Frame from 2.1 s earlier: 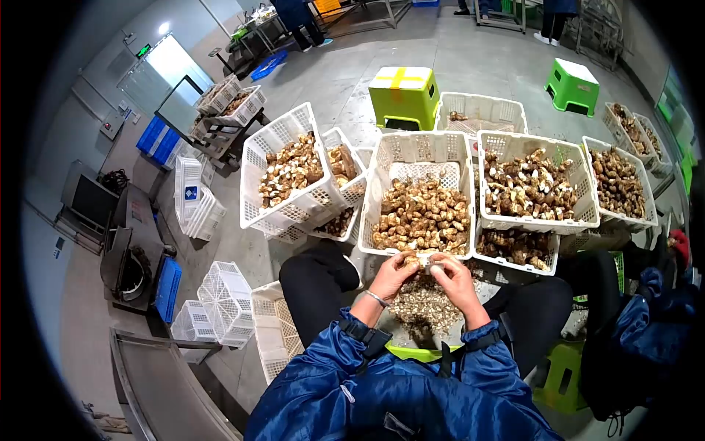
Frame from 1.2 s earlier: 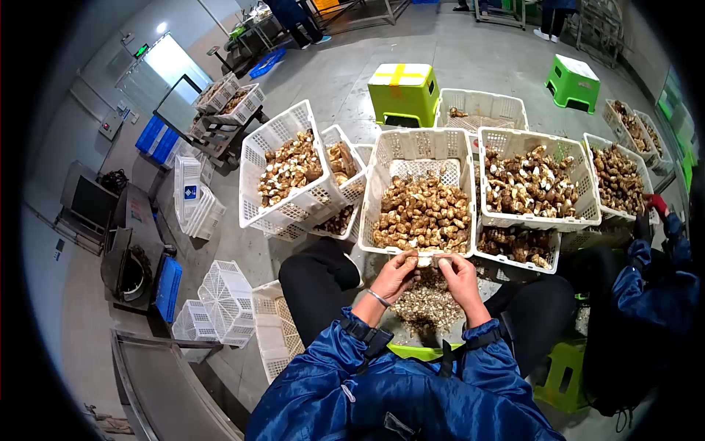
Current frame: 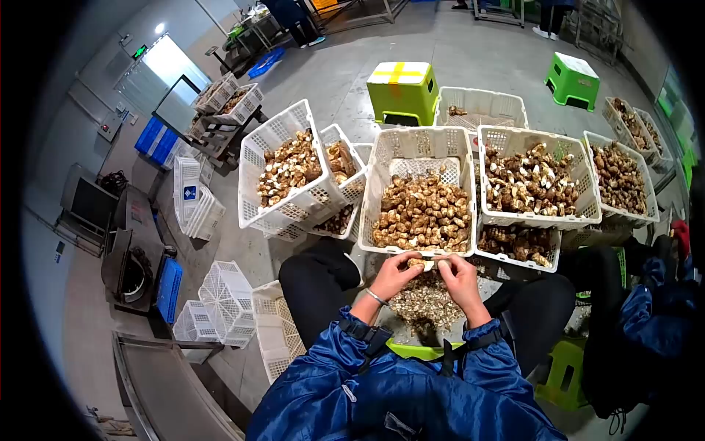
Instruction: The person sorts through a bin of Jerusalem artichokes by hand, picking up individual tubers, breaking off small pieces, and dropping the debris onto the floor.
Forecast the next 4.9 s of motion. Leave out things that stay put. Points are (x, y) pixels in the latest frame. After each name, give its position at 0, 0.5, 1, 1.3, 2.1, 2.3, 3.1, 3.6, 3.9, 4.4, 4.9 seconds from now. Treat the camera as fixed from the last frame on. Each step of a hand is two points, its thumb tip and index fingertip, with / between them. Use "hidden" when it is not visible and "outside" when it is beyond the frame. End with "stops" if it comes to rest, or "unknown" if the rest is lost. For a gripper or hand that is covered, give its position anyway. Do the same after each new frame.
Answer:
left hand: (422, 268)/(420, 257) (418, 260)/(422, 256) (418, 261)/(422, 257) (420, 266)/(421, 257) (417, 260)/(424, 255) (418, 260)/(428, 260) (412, 259)/(426, 263) (412, 261)/(425, 264) (406, 255)/(421, 255) (414, 258)/(426, 260) (412, 259)/(420, 263)

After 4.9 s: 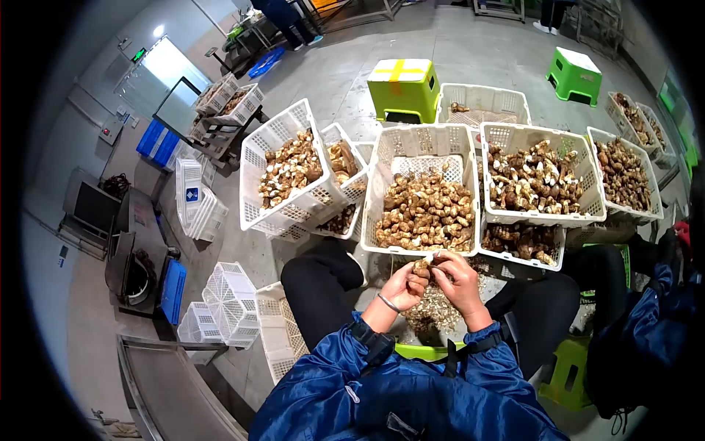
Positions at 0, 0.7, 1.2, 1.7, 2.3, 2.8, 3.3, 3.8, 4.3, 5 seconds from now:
knobby brown tuber: (422, 267) (304, 176) hidden hidden hidden hidden hidden hidden hidden hidden
knobby brown tuber: hidden hidden hidden (419, 234) (429, 259) (426, 260) stops
left hand: (414, 261)/(423, 265) (300, 179)/(322, 171) (431, 221)/(430, 216) (423, 236)/(420, 227) (425, 269)/(423, 258) (426, 265)/(427, 257) (422, 260)/(428, 256) (425, 262)/(432, 262) (422, 262)/(431, 269) (421, 260)/(428, 271)
right hand: (437, 270)/(440, 266) (456, 254)/(458, 252) (438, 268)/(443, 270) (440, 254)/(439, 253) (447, 263)/(444, 263) (440, 264)/(439, 260) stops

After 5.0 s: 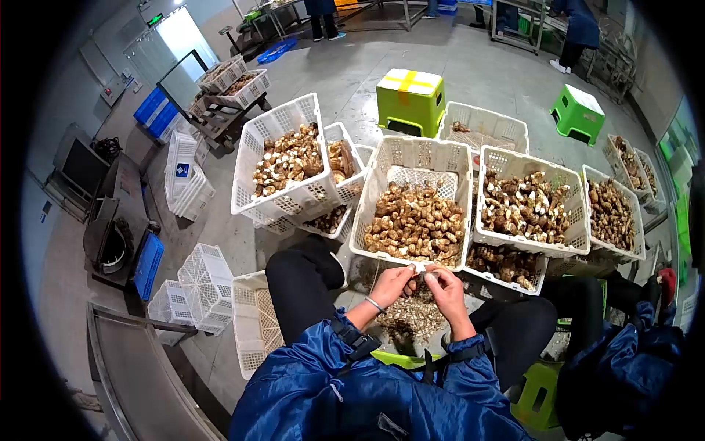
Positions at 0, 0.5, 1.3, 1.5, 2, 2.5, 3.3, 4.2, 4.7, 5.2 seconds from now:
knobby brown tuber: (416, 271) (417, 275) (410, 274) (375, 227) hidden hidden hidden hidden hidden hidden
knobby brown tuber: hidden hidden hidden hidden hidden (436, 230) (419, 265) stops
left hand: (411, 267)/(417, 279) (410, 267)/(417, 283) (406, 265)/(411, 278) (364, 219)/(375, 223) (433, 222)/(428, 222) (439, 223)/(439, 220) (419, 265)/(421, 255) (414, 266)/(418, 262) stops
right hand: (430, 274)/(428, 273) (433, 274)/(429, 272) (437, 270)/(436, 274) (437, 271)/(437, 272) (416, 285)/(424, 289) (421, 285)/(427, 287) (436, 271)/(435, 270) (432, 274)/(432, 271) stops

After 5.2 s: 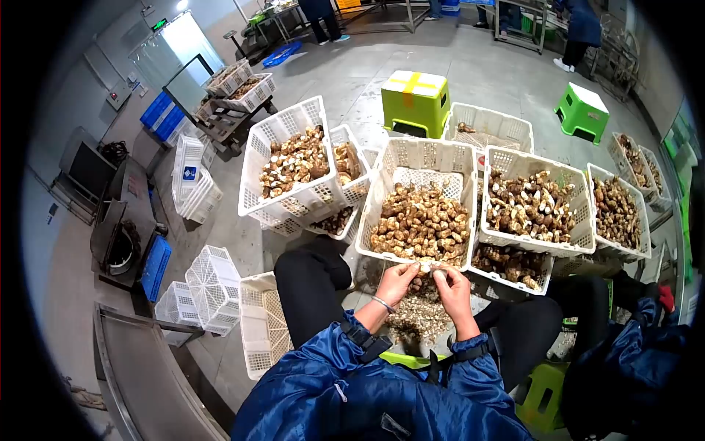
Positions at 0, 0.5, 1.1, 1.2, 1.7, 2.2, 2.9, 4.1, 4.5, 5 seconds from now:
knobby brown tuber: (423, 269) (423, 269) (424, 266) (425, 266) (425, 266) (424, 267) (426, 269) (372, 210) hidden hidden
left hand: (417, 265)/(422, 267) (418, 265)/(422, 268) (423, 271)/(423, 263) (422, 269)/(423, 264) (418, 268)/(423, 263) (421, 274)/(421, 265) (418, 270)/(422, 265) (361, 204)/(370, 199) (437, 237)/(439, 226) (445, 236)/(447, 230)
right hand: (436, 274)/(436, 272) (434, 274)/(435, 271) (439, 271)/(439, 274) (442, 270)/(440, 272) (441, 270)/(438, 268) (438, 274)/(434, 269) (440, 271)/(436, 270) (427, 284)/(435, 288) (416, 298)/(424, 298) (423, 299)/(426, 298)

